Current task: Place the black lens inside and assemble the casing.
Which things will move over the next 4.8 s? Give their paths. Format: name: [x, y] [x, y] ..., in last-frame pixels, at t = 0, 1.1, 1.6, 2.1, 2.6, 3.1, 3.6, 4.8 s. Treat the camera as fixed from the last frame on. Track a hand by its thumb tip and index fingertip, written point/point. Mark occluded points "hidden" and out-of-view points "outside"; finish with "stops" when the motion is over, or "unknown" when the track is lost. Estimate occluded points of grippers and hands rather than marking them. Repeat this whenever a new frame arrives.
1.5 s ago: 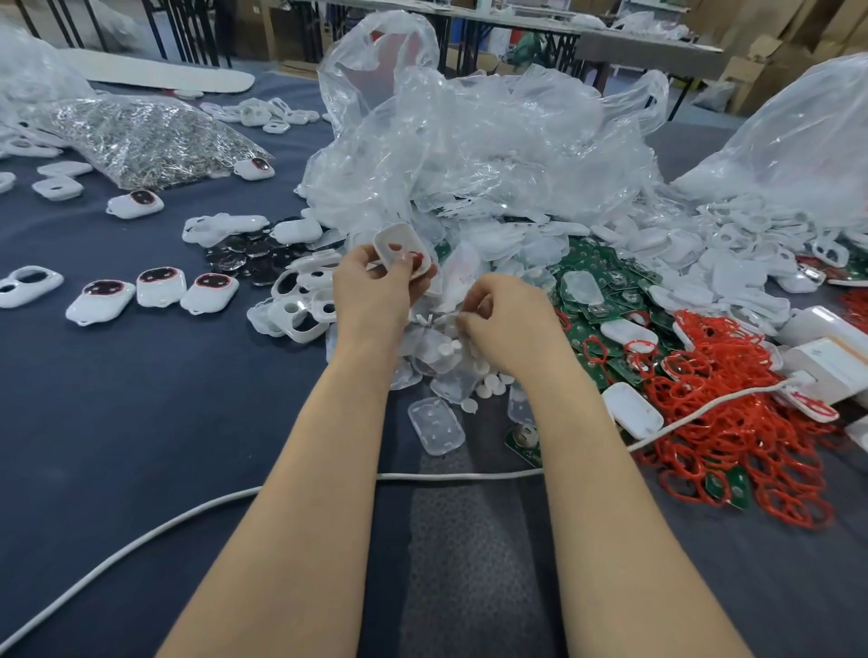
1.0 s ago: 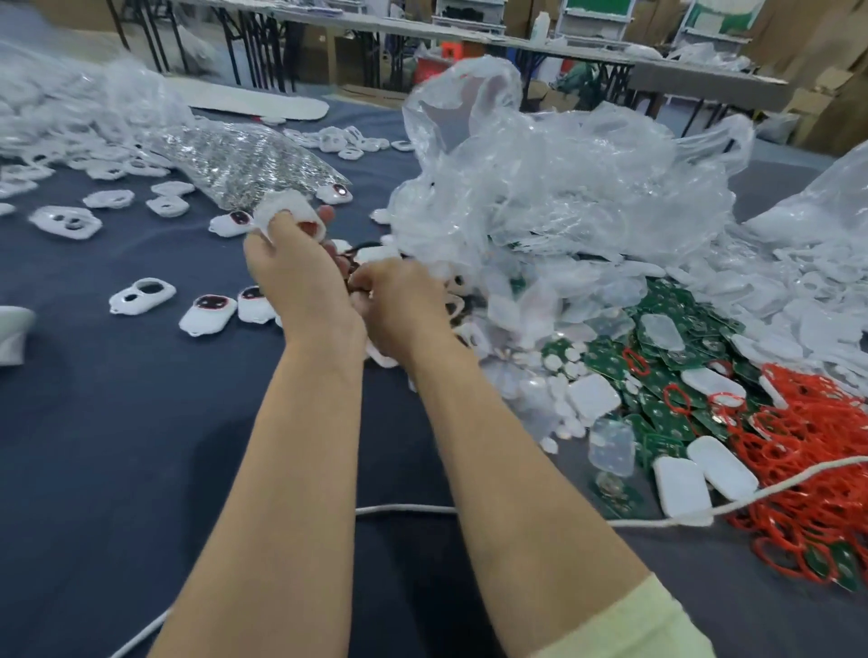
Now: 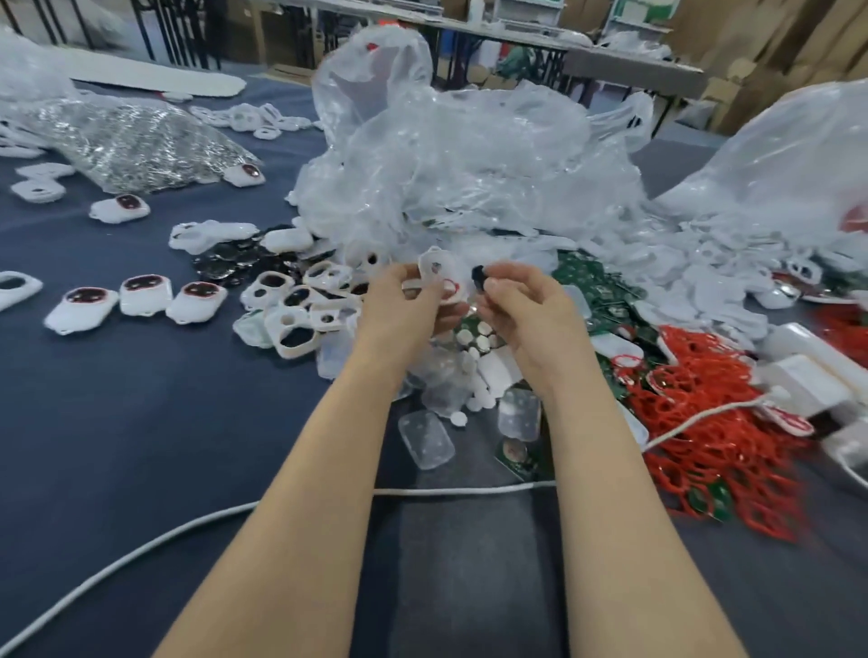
white plastic casing with red ring: [441, 273] [444, 290] [453, 281] [432, 273] [423, 263] [437, 265] [442, 266] [460, 277]
black oval lens: [479, 278] [459, 278] [479, 268] [482, 266] [485, 251] [490, 258] [478, 269] [464, 273]
left hand: [438, 281]/[442, 278] [448, 284]/[451, 273] [449, 296]/[456, 285] [418, 274]/[427, 253] [411, 259]/[418, 246] [440, 287]/[441, 267] [433, 275]/[445, 263] [455, 263]/[467, 273]
right hand: [486, 280]/[487, 269] [469, 274]/[463, 267] [491, 266]/[488, 260] [486, 276]/[485, 259] [483, 262]/[489, 246] [490, 261]/[502, 248] [476, 275]/[484, 270] [462, 279]/[469, 268]

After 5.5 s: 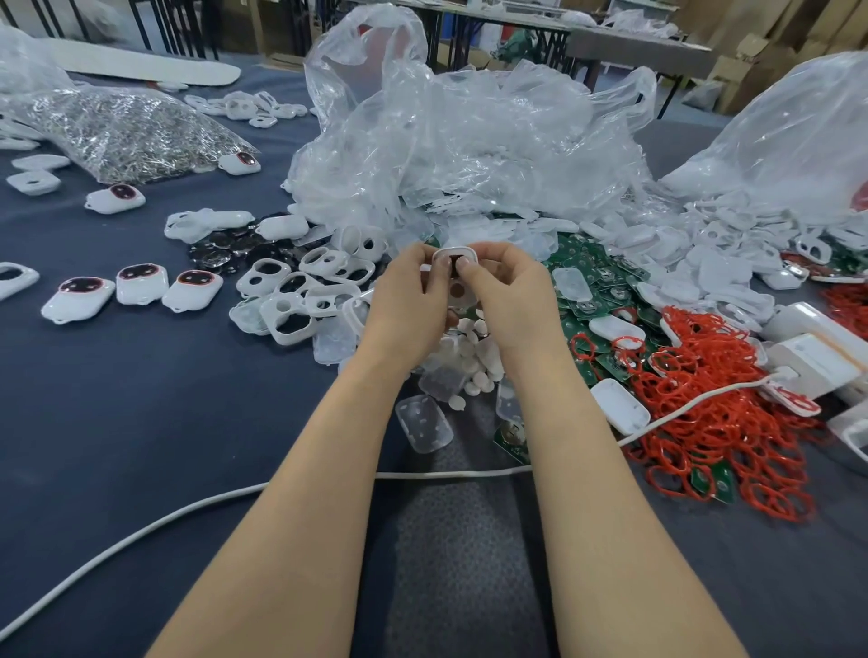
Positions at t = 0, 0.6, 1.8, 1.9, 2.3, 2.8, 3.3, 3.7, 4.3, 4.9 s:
white plastic casing with red ring: [456, 265] [458, 266] [435, 267] [439, 266] [443, 268] [443, 262] [448, 261] [451, 264] stops
black oval lens: [456, 262] [454, 261] [431, 256] [435, 255] [439, 259] [442, 254] [448, 253] [450, 256] stops
small white round button: hidden hidden [478, 256] [481, 256] [472, 260] [449, 274] hidden hidden hidden hidden
left hand: [442, 251]/[455, 264] [452, 262]/[461, 256] [415, 260]/[439, 250] [417, 263]/[443, 249] [422, 261]/[425, 256] [430, 266]/[429, 253] [434, 268]/[435, 253] [434, 264]/[436, 252] [445, 271]/[440, 253] [445, 274]/[441, 254]
right hand: [461, 262]/[460, 256] [466, 262]/[469, 261] [477, 260]/[483, 257] [483, 258]/[490, 251] [473, 265]/[472, 249] [450, 273]/[448, 269] [456, 271]/[450, 269] [454, 273]/[478, 258] [454, 279]/[458, 271] [449, 272]/[456, 273]

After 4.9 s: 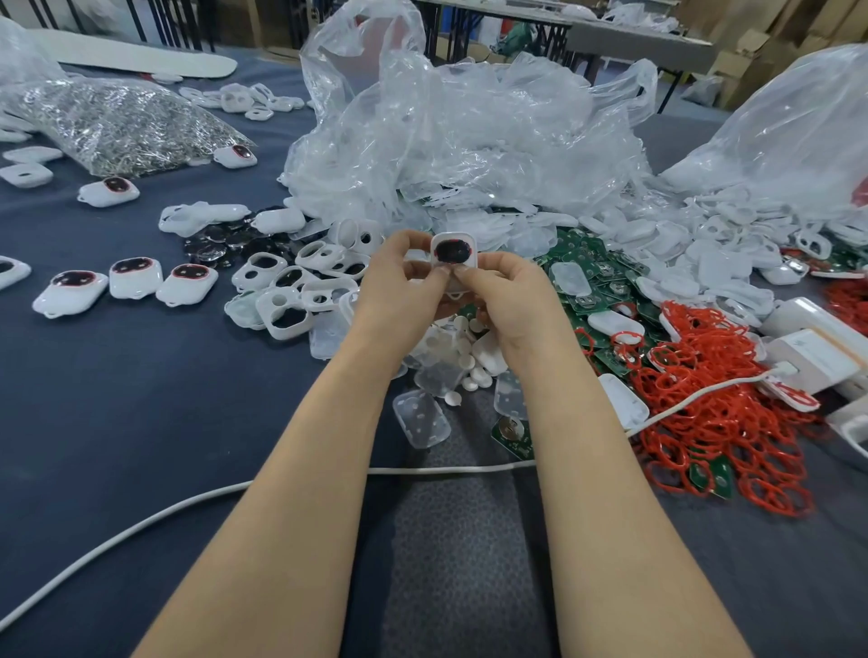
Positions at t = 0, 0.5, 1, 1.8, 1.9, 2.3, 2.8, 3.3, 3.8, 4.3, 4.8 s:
white plastic casing with red ring: [454, 259] [426, 252] [433, 247] [447, 244] [447, 244] [440, 243] [424, 243] [437, 241] [444, 241] [429, 240] [435, 238]
black oval lens: [453, 251] [426, 245] [432, 241] [445, 239] [446, 239] [439, 236] [421, 235] [434, 233] [442, 231] [426, 232] [430, 230]
left hand: [444, 268]/[440, 248] [427, 265]/[418, 247] [437, 268]/[425, 242] [444, 263]/[436, 236] [443, 261]/[436, 238] [440, 259]/[432, 236] [418, 259]/[412, 237] [440, 260]/[428, 233] [447, 256]/[437, 230] [429, 257]/[420, 234] [435, 255]/[423, 233]
right hand: [448, 267]/[455, 267] [438, 266]/[437, 263] [446, 261]/[444, 253] [457, 257]/[456, 252] [455, 256]/[452, 249] [456, 250]/[455, 244] [485, 245]/[481, 230] [462, 246]/[460, 239] [469, 249]/[466, 245] [478, 240]/[484, 236] [472, 249]/[475, 237]

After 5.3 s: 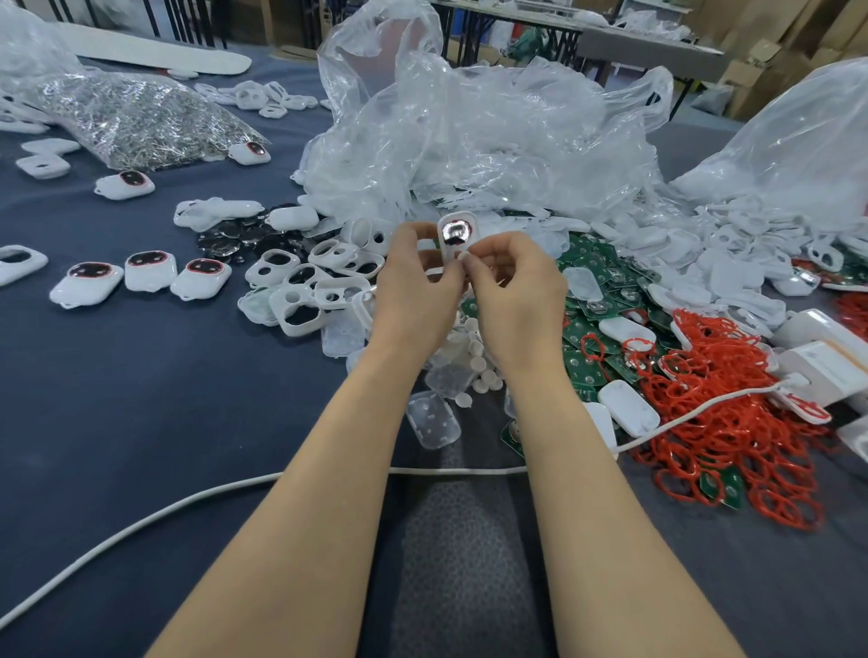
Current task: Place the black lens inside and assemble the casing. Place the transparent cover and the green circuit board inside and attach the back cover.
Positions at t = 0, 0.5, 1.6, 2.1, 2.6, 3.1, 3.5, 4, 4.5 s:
white plastic casing with red ring: [458, 239] [469, 241] [461, 243] [460, 244] [457, 250] [442, 251] [440, 256] [451, 262] [459, 269]
black oval lens: [457, 232] [467, 233] [461, 232] [459, 236] [456, 242] [439, 242] [436, 248] [446, 255] [451, 259]
green circuit board: hidden hidden hidden hidden hidden hidden hidden [533, 256] [475, 260]
left hand: [459, 256]/[446, 229] [459, 259]/[455, 234] [455, 262]/[454, 245] [454, 258]/[451, 247] [452, 264]/[453, 251] [433, 260]/[433, 246] [429, 252]/[432, 249] [430, 259]/[445, 259] [444, 269]/[463, 260]
right hand: [467, 254]/[468, 252] [470, 251]/[498, 247] [468, 254]/[473, 253] [466, 256]/[466, 256] [466, 258]/[471, 256] [561, 295]/[546, 290] [510, 323]/[517, 304] [548, 263]/[537, 255] [485, 259]/[490, 262]

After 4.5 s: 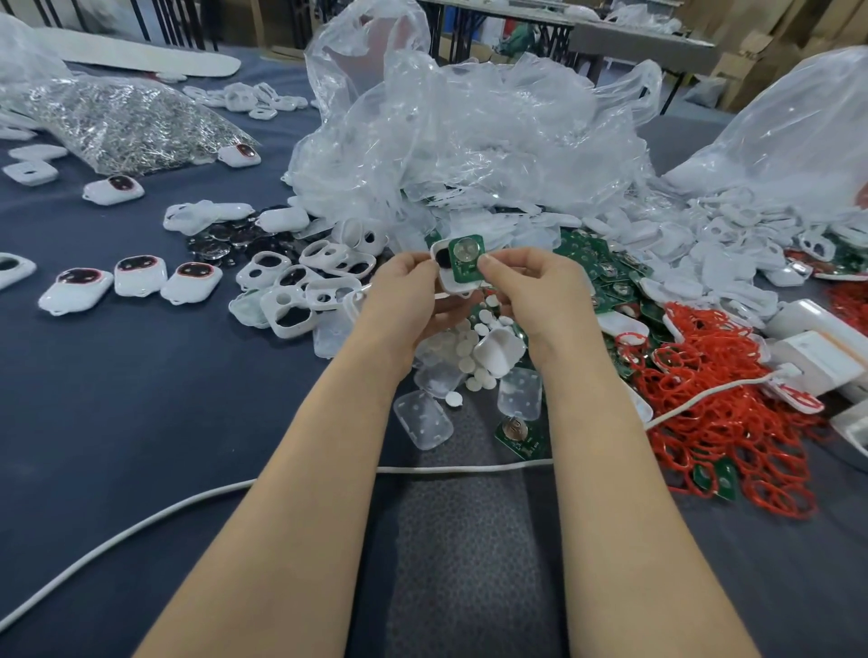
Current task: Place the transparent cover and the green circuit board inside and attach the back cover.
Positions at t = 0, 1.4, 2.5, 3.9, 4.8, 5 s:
white plastic casing with red ring: [452, 267] [381, 234] [422, 252] [438, 258] [455, 267] [460, 272]
black oval lens: [443, 258] [378, 225] [418, 244] [434, 250] [449, 259] [455, 263]
transparent plastic cover: hidden hidden [490, 271] [504, 250] [481, 260] [473, 271]
left hand: [437, 268]/[455, 258] [383, 227]/[380, 228] [417, 251]/[414, 247] [431, 261]/[429, 252] [430, 260]/[448, 260] [436, 264]/[453, 260]
right hand: [477, 256]/[482, 259] [420, 313]/[427, 315] [491, 268]/[502, 275] [518, 247]/[522, 240] [506, 256]/[503, 233] [496, 252]/[496, 245]

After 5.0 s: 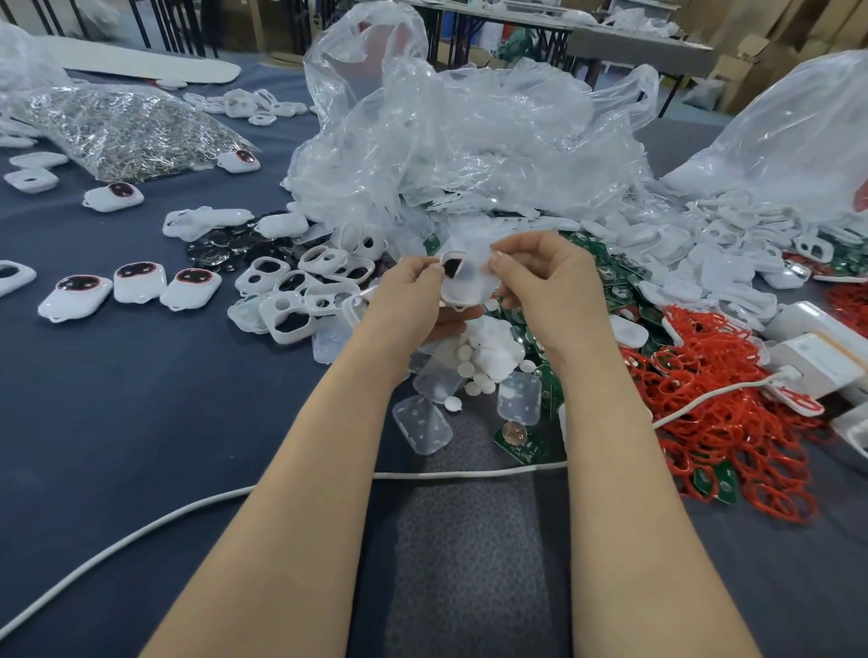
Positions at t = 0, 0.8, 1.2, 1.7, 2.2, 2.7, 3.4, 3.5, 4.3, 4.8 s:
white plastic casing with red ring: [458, 277] [467, 285] [468, 286] [469, 284] [467, 284] [468, 280] [422, 265] [425, 265] [443, 277] [460, 290]
black oval lens: [453, 267] [464, 274] [466, 273] [468, 273] [464, 273] [467, 271] [419, 255] [422, 256] [438, 266] [460, 280]
transparent plastic cover: [471, 275] [480, 252] [484, 248] [471, 276] [467, 281] [468, 279] [422, 265] [425, 265] [443, 276] [460, 289]
green circuit board: hidden hidden hidden hidden hidden hidden [523, 308] [524, 306] [522, 284] [495, 263]
left hand: [433, 268]/[451, 265] [437, 272]/[461, 270] [454, 247]/[475, 271] [441, 246]/[469, 265] [468, 283]/[467, 270] [466, 279]/[469, 265] [415, 257]/[415, 258] [417, 256]/[418, 253] [418, 252]/[437, 256] [434, 248]/[458, 264]
right hand: [493, 256]/[493, 250] [505, 243]/[505, 235] [513, 243]/[515, 234] [488, 256]/[486, 249] [473, 259]/[474, 255] [479, 259]/[475, 264] [539, 305]/[535, 291] [544, 303]/[531, 285] [526, 268]/[536, 265] [506, 247]/[511, 245]

